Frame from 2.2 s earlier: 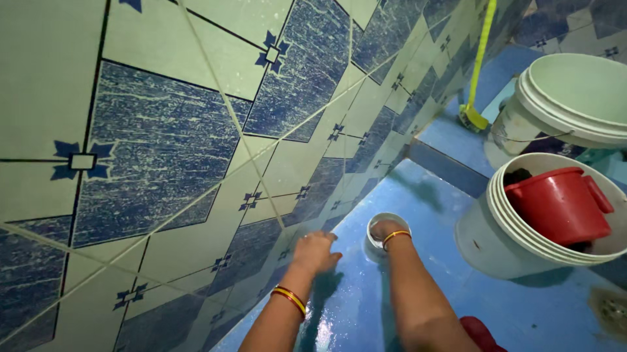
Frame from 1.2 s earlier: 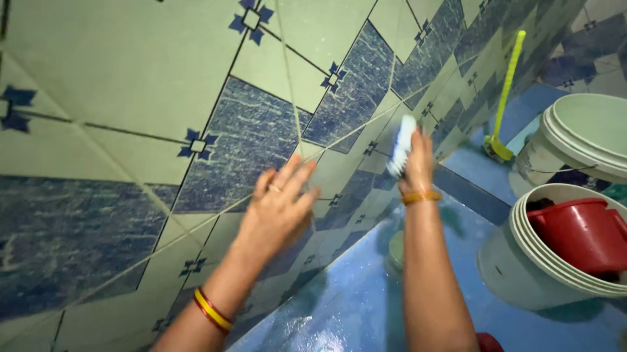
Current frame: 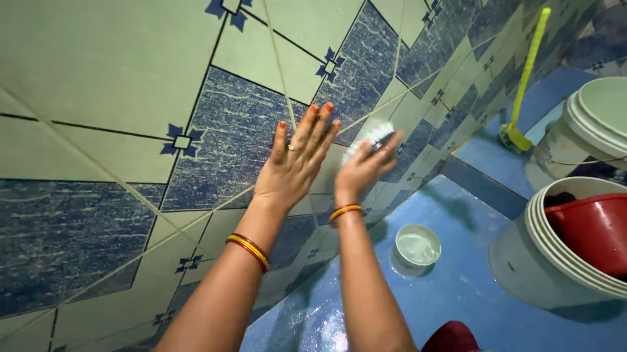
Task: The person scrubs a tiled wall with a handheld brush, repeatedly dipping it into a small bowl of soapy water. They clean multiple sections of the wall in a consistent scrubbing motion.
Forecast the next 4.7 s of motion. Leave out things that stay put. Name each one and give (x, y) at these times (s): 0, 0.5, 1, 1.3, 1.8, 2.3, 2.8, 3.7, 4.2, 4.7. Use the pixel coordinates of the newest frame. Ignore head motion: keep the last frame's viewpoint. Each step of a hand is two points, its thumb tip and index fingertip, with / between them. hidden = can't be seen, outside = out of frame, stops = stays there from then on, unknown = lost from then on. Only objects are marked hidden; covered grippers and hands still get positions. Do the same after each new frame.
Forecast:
blue scrub brush with white bristles: (370, 144) (345, 231) (322, 161) (322, 219) (289, 195) (270, 241) (222, 277) (78, 249) (10, 205) (326, 7)
left hand: (318, 152)/(335, 116) (322, 155)/(344, 122) (273, 190)/(286, 160) (258, 210)/(260, 184) (217, 196)/(204, 167) (213, 205)/(200, 179) (71, 203)/(11, 175) outside outside (77, 200)/outside
right hand: (367, 144)/(402, 136) (354, 221)/(368, 230) (305, 172)/(342, 154) (318, 217)/(352, 208) (265, 213)/(295, 188) (264, 260)/(255, 255) (239, 271)/(203, 296) (114, 243)/(45, 297) (66, 222)/(7, 236) outside

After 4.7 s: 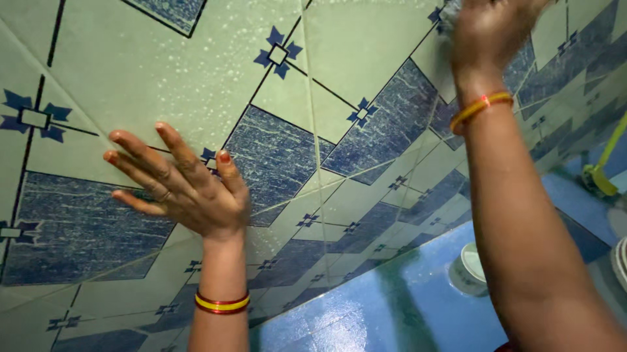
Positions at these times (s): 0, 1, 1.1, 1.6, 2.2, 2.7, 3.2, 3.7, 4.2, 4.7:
blue scrub brush with white bristles: (451, 20) outside outside (453, 75) (329, 149) (489, 120) outside (563, 42) outside outside
left hand: (217, 153)/(162, 127) (245, 141)/(193, 118) (248, 141)/(199, 117) (317, 133)/(305, 90) (292, 133)/(272, 90) (293, 133)/(275, 92) (301, 134)/(283, 89) (300, 142)/(280, 96) (299, 146)/(280, 102) (310, 139)/(293, 94)
right hand: outside outside (463, 12)/outside (414, 110)/(449, 71) (312, 177)/(316, 151) (478, 115)/(541, 98) (339, 30)/outside (557, 31)/outside outside outside

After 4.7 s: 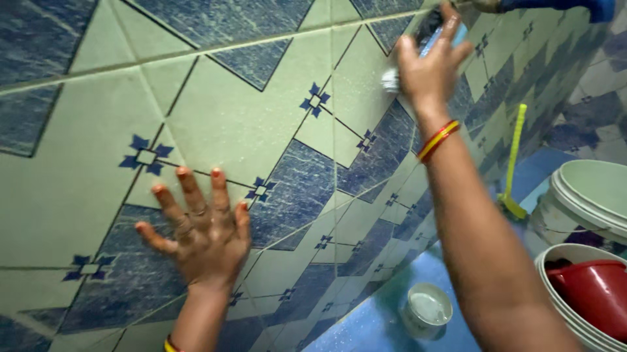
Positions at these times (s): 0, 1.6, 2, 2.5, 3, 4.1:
blue scrub brush with white bristles: (426, 44) hidden hidden (167, 144) (204, 123) (169, 117)
left hand: (240, 207)/(216, 169) (184, 219)/(148, 176) (189, 224)/(150, 185) (184, 230)/(146, 191) (183, 226)/(149, 185) (183, 224)/(140, 183)

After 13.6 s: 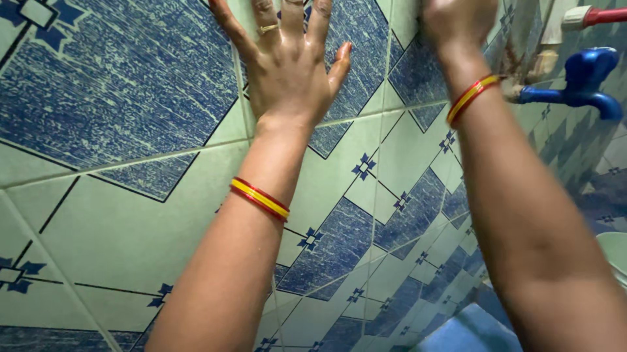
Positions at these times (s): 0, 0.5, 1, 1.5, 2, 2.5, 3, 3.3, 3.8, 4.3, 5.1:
blue scrub brush with white bristles: hidden hidden hidden (371, 139) (354, 115) (334, 87) (290, 90) (248, 178) (237, 106) (229, 99) (400, 88)
left hand: (343, 43)/outside (344, 46)/outside (350, 52)/outside (336, 167)/(334, 126) (251, 112)/(221, 51) (268, 170)/(249, 123) (265, 222)/(236, 167) (260, 282)/(227, 228) (257, 286)/(214, 236) (265, 281)/(222, 238) (289, 229)/(259, 200)

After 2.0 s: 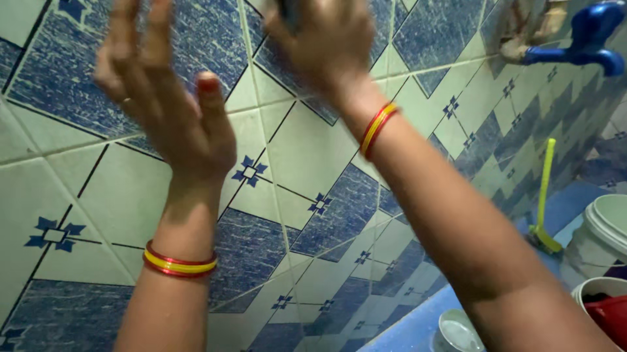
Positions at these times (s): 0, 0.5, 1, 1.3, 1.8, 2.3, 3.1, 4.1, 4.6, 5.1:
blue scrub brush with white bristles: (337, 76) (311, 45) (261, 51) (224, 154) (199, 73) (191, 65) (388, 43) (338, 100) (409, 65) (329, 118)
left hand: (208, 76)/(164, 2) (237, 142)/(211, 90) (239, 200)/(203, 141) (242, 262)/(201, 208) (240, 266)/(189, 217) (249, 260)/(199, 218) (277, 205)/(241, 177) (279, 202)/(246, 173) (286, 218)/(262, 185) (285, 224)/(259, 189)

